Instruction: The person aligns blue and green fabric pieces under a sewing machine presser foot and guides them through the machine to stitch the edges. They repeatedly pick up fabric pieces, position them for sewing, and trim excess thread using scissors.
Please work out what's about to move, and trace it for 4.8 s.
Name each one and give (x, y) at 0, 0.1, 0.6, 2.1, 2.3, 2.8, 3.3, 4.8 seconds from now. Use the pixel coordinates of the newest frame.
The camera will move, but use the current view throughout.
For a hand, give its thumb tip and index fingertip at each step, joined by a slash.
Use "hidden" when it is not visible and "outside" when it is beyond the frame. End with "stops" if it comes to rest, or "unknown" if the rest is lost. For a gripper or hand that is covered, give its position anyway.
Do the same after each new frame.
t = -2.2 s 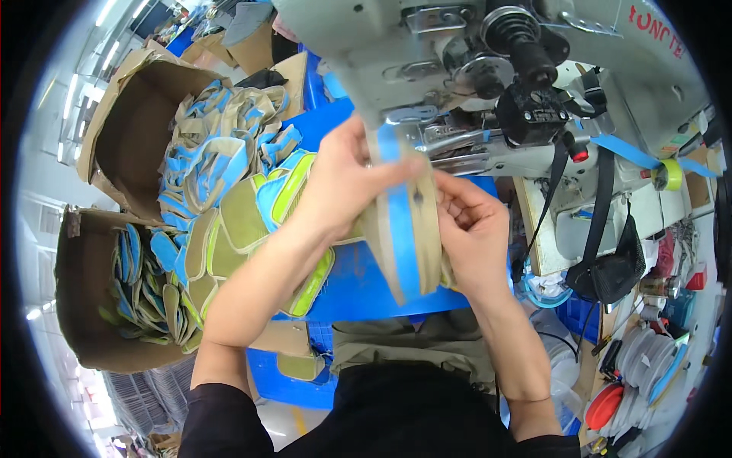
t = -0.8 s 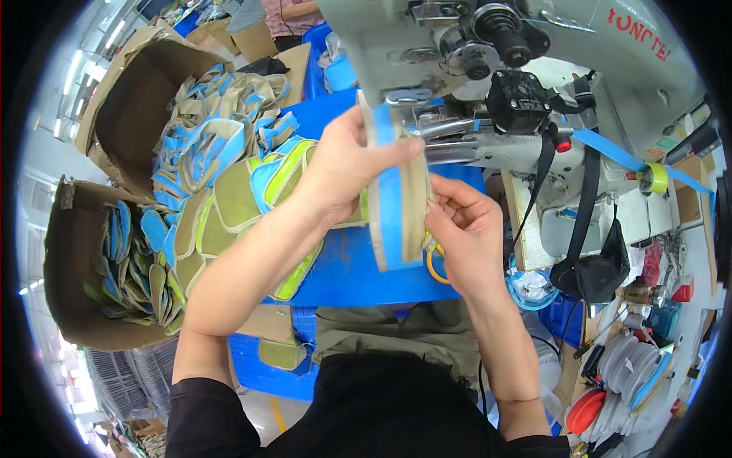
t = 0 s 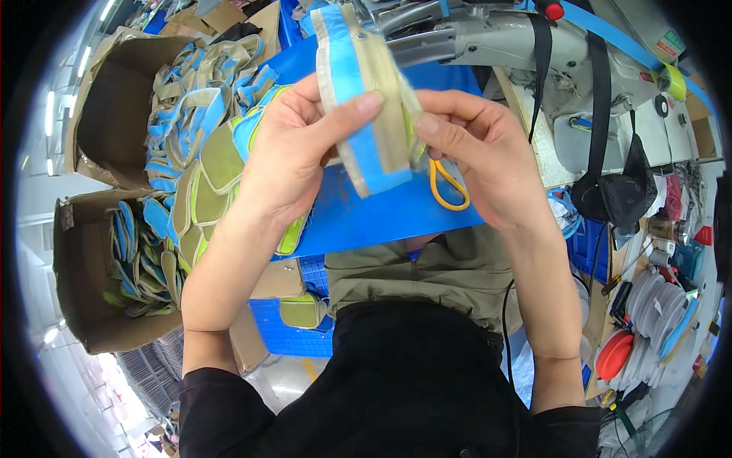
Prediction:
blue and green fabric pouch: (366, 101) (366, 102) (355, 92) (362, 74) (361, 72) (359, 64) (356, 59) (351, 67)
left hand: (375, 100)/(382, 81) (376, 100)/(383, 81) (363, 71)/(376, 74) (383, 53)/(378, 48) (385, 60)/(377, 50) (384, 54)/(379, 47) (385, 52)/(376, 45) (369, 55)/(372, 52)
right hand: (422, 123)/(403, 100) (423, 122)/(404, 101) (400, 124)/(394, 98) (408, 122)/(399, 94) (406, 109)/(398, 79) (402, 103)/(393, 72) (397, 103)/(392, 74) (381, 82)/(383, 64)

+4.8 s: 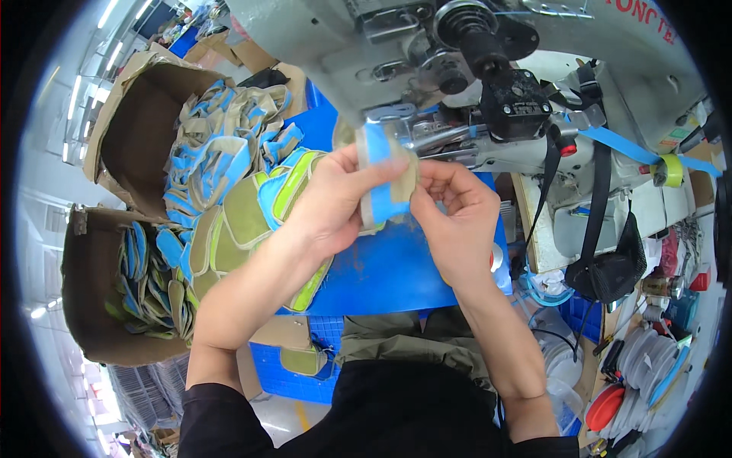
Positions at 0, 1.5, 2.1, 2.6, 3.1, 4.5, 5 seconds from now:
blue and green fabric pouch: (383, 169) (384, 167) (387, 168) (387, 178) (378, 184) (390, 182) (391, 183)
left hand: (401, 163)/(402, 154) (405, 166)/(403, 147) (401, 177)/(403, 158) (400, 168)/(400, 152) (359, 158)/(381, 158) (389, 164)/(405, 169) (410, 181)/(414, 181)
right hand: (408, 188)/(412, 169) (407, 194)/(414, 168) (408, 198)/(416, 170) (406, 190)/(411, 166) (400, 202)/(403, 176) (414, 208)/(413, 180) (417, 217)/(416, 191)

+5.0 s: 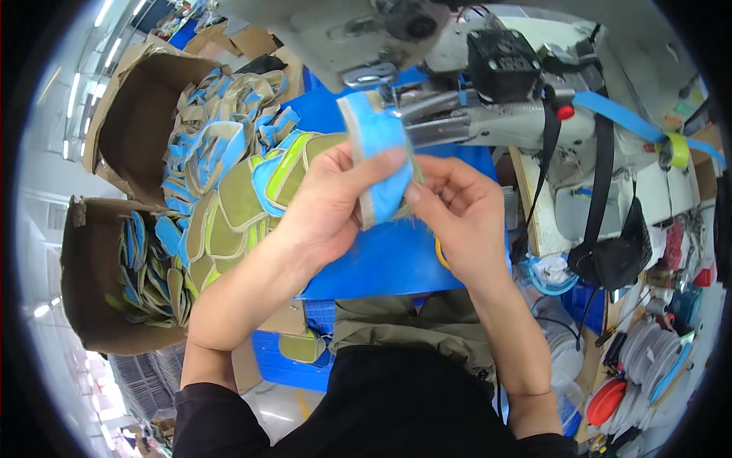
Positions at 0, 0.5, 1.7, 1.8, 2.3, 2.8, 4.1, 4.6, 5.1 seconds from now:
left hand: (398, 154)/(403, 155) (380, 137)/(390, 140) (387, 145)/(395, 143) (387, 146)/(392, 138) (368, 134)/(381, 130) (375, 151)/(383, 140) (394, 152)/(388, 132) (395, 132)/(393, 115) (381, 145)/(382, 123)
right hand: (408, 192)/(407, 166) (403, 171)/(400, 149) (400, 165)/(406, 145) (397, 169)/(405, 146) (405, 157)/(409, 145) (398, 136)/(403, 149) (404, 168)/(408, 156) (401, 160)/(406, 145) (399, 162)/(406, 148)

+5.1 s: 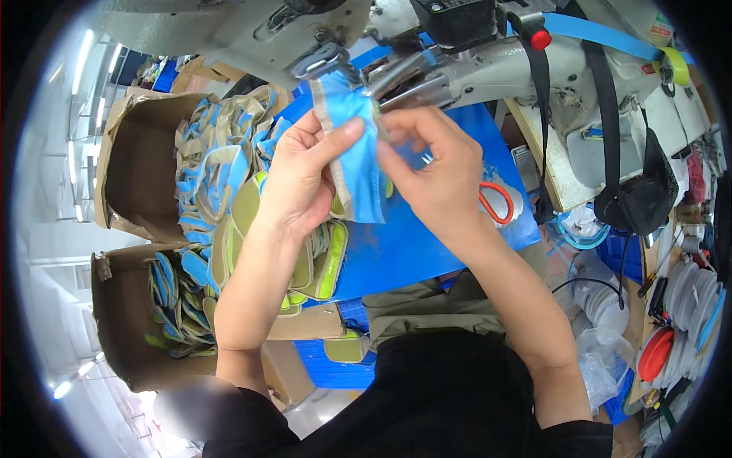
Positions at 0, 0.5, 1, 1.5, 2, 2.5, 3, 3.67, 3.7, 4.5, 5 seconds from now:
blue and green fabric pouch: (353, 151) (363, 146) (373, 157) (373, 159) (379, 172) (384, 164) (373, 163) (372, 169) (371, 166) (365, 121) (364, 108)
left hand: (361, 129)/(358, 107) (380, 126)/(366, 100) (367, 114)/(355, 93) (345, 102)/(348, 92) (335, 87)/(340, 78) (375, 136)/(356, 109) (409, 222)/(404, 197) (344, 102)/(343, 93) (345, 99)/(342, 90) (356, 103)/(350, 86) (348, 86)/(359, 83)
right hand: (385, 142)/(389, 125) (391, 148)/(390, 131) (385, 143)/(387, 125) (382, 159)/(382, 138) (378, 134)/(373, 123) (527, 43)/(508, 64) (383, 150)/(378, 125) (383, 139)/(372, 117) (382, 138)/(371, 116) (417, 125)/(416, 113) unknown

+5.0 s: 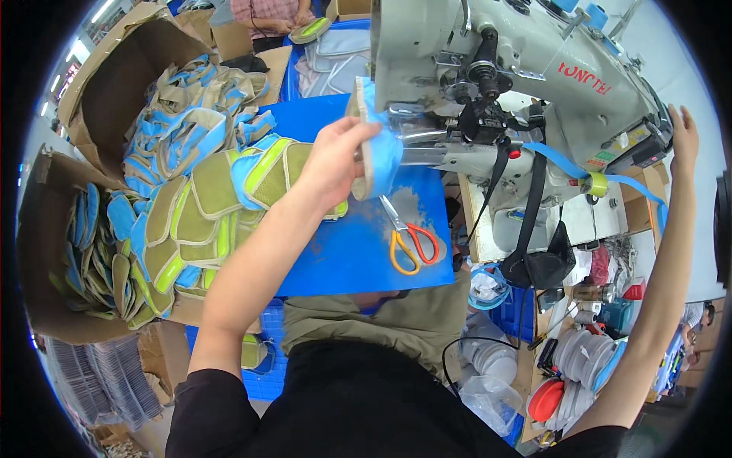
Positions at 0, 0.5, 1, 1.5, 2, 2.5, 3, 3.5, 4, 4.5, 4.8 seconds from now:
blue and green fabric pouch: (375, 143) (340, 171) (330, 201) (344, 207) (343, 274) (344, 276) (344, 274) (344, 273) (345, 275) (346, 271) (346, 267)
left hand: (375, 124)/(379, 125) (330, 169)/(328, 163) (323, 199)/(322, 189) (346, 207)/(346, 192) (344, 322)/(352, 307) (365, 292)/(368, 264) (306, 285)/(300, 267) (293, 280)/(288, 264) (330, 318)/(335, 303) (318, 307)/(322, 303) (315, 304)/(312, 300)
right hand: (674, 105)/(674, 106) (671, 156)/(668, 153) (415, 266)/(420, 233) (383, 263)/(397, 233) (412, 261)/(422, 245) (383, 242)/(385, 240) (388, 251)/(391, 238) (329, 283)/(316, 267) (370, 309)/(360, 298) (379, 303)/(373, 298) (386, 296)/(384, 291)

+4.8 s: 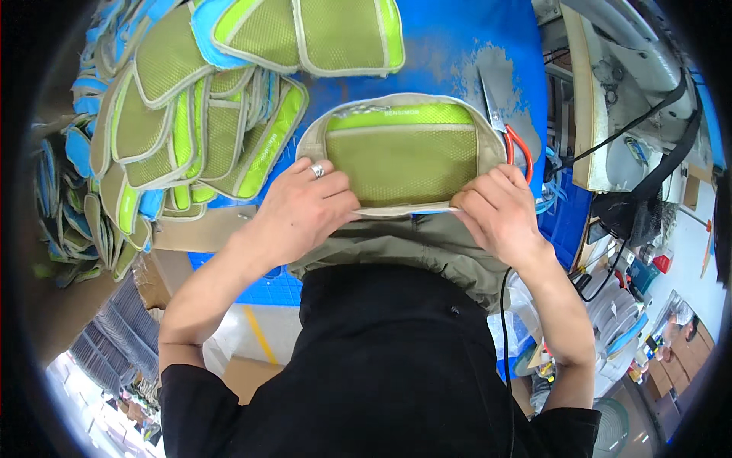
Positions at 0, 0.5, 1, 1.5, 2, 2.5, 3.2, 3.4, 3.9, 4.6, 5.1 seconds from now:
blue and green fabric pouch: (401, 155) outside outside stops
scissors with red and yellow handles: (500, 129) (500, 129) (500, 129) (500, 129) (500, 129) (500, 129) (497, 134) (520, 163) (677, 160) (640, 117) (632, 105)
blue and beige fabric loop: (128, 6) (128, 6) (128, 6) (128, 6) (131, 8) (400, 98) (495, 105) outside outside outside outside
left hand: (349, 216)/(345, 211) outside (383, 168)/(414, 134) (226, 41)/(228, 25) unknown
right hand: (462, 210)/(463, 205) (460, 202)/(480, 156) outside (299, 399)/(277, 386) (453, 254)/(448, 245) (413, 112)/(349, 126) (495, 182)/(519, 139) (515, 211)/(526, 140) (720, 239)/(645, 95) (670, 203)/(619, 88) (675, 184)/(612, 74)

